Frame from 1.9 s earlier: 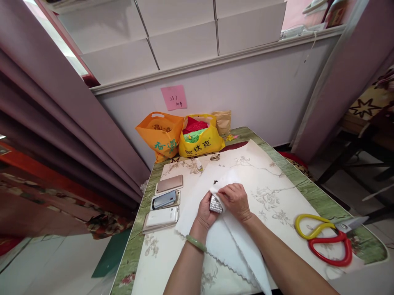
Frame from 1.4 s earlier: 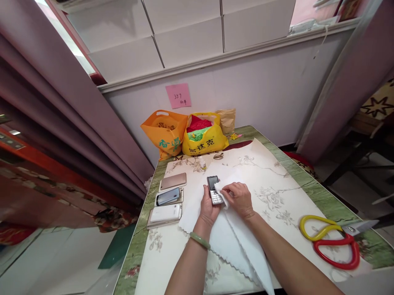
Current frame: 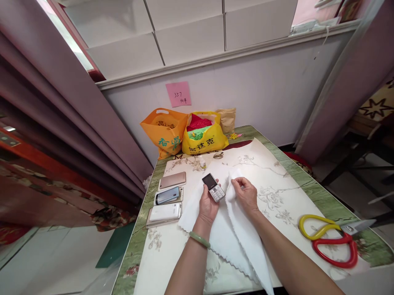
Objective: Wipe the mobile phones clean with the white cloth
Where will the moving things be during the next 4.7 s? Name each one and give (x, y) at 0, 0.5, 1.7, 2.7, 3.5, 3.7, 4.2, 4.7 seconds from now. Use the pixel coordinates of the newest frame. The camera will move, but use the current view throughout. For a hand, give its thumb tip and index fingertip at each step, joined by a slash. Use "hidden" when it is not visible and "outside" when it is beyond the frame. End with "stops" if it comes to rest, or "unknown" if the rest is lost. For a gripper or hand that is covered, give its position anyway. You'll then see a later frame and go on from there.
left hand: (207, 184)/(213, 180) (211, 185)/(210, 178) (213, 186)/(215, 179) (215, 186)/(216, 181) (213, 185)/(213, 180) (207, 184)/(208, 180) (216, 188)/(213, 181) (218, 188)/(216, 184)
right hand: (235, 180)/(235, 184) (220, 191)/(223, 183) (220, 191)/(225, 186) (222, 188)/(228, 188) (234, 181)/(234, 190) (241, 179)/(236, 185) (242, 180)/(235, 185) (230, 182)/(231, 183)

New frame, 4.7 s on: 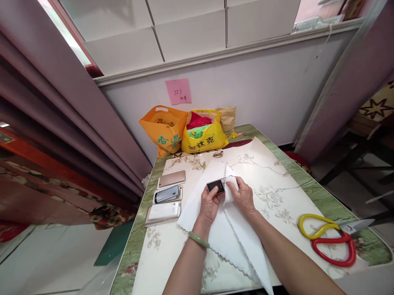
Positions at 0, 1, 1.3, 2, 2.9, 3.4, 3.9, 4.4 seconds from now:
right hand: (229, 181)/(231, 183) (226, 183)/(233, 185) (239, 178)/(234, 183) (238, 189)/(235, 175) (225, 184)/(232, 182) (233, 179)/(234, 187) (239, 177)/(238, 188) (231, 182)/(232, 184)

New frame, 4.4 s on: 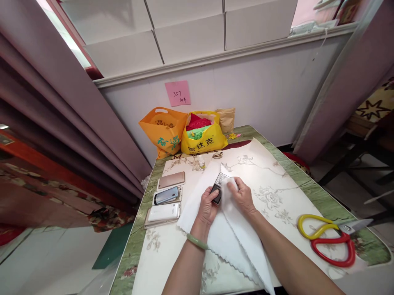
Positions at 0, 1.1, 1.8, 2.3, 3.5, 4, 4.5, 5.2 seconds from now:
left hand: (219, 192)/(216, 188) (211, 187)/(213, 187) (216, 188)/(213, 179) (218, 190)/(220, 181) (218, 189)/(219, 181) (218, 189)/(219, 181) (216, 188)/(217, 180) (221, 192)/(222, 181)
right hand: (230, 183)/(232, 185) (253, 180)/(239, 177) (223, 192)/(223, 190) (231, 182)/(230, 182) (225, 188)/(225, 187) (223, 189)/(225, 188) (220, 194)/(221, 194) (231, 182)/(233, 184)

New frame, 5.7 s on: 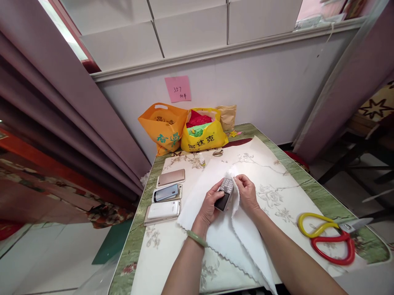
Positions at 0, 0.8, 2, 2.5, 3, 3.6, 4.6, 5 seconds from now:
silver keypad phone with dark screen: (224, 193) (220, 180) (214, 185) (214, 185) (216, 189) (214, 192) (220, 193) (219, 188)
left hand: (224, 192)/(224, 179) (214, 185)/(215, 182) (216, 185)/(219, 186) (216, 185)/(218, 184) (219, 189)/(218, 183) (211, 186)/(216, 188) (220, 186)/(222, 186) (217, 185)/(219, 184)
right hand: (235, 178)/(236, 183) (233, 178)/(237, 181) (227, 183)/(226, 182) (224, 188)/(224, 181) unknown

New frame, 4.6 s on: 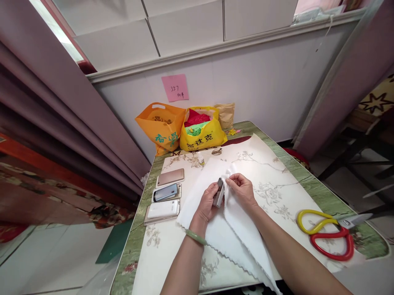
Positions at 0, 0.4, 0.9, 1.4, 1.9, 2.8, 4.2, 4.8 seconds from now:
white cloth with scalloped edges: (243, 228) (240, 230) (242, 228) (243, 229) (244, 228) (247, 227) (245, 219) (243, 227)
right hand: (227, 181)/(229, 181) (218, 197)/(223, 196) (228, 179)/(231, 183) (231, 179)/(233, 183) (230, 181)/(229, 178) (230, 179)/(227, 182) (241, 173)/(233, 179) (225, 182)/(225, 174)

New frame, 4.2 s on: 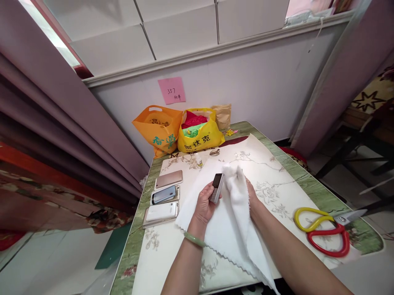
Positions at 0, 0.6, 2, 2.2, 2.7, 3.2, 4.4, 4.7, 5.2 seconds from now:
white cloth with scalloped edges: (243, 220) (241, 227) (241, 228) (242, 228) (242, 229) (239, 231) stops
right hand: (238, 174)/(230, 179) (223, 183)/(222, 175) (224, 181)/(230, 173) (225, 181)/(235, 176) (225, 181)/(225, 179) (215, 200)/(216, 197) (216, 196)/(218, 194) (227, 180)/(228, 179) (219, 188)/(221, 187)

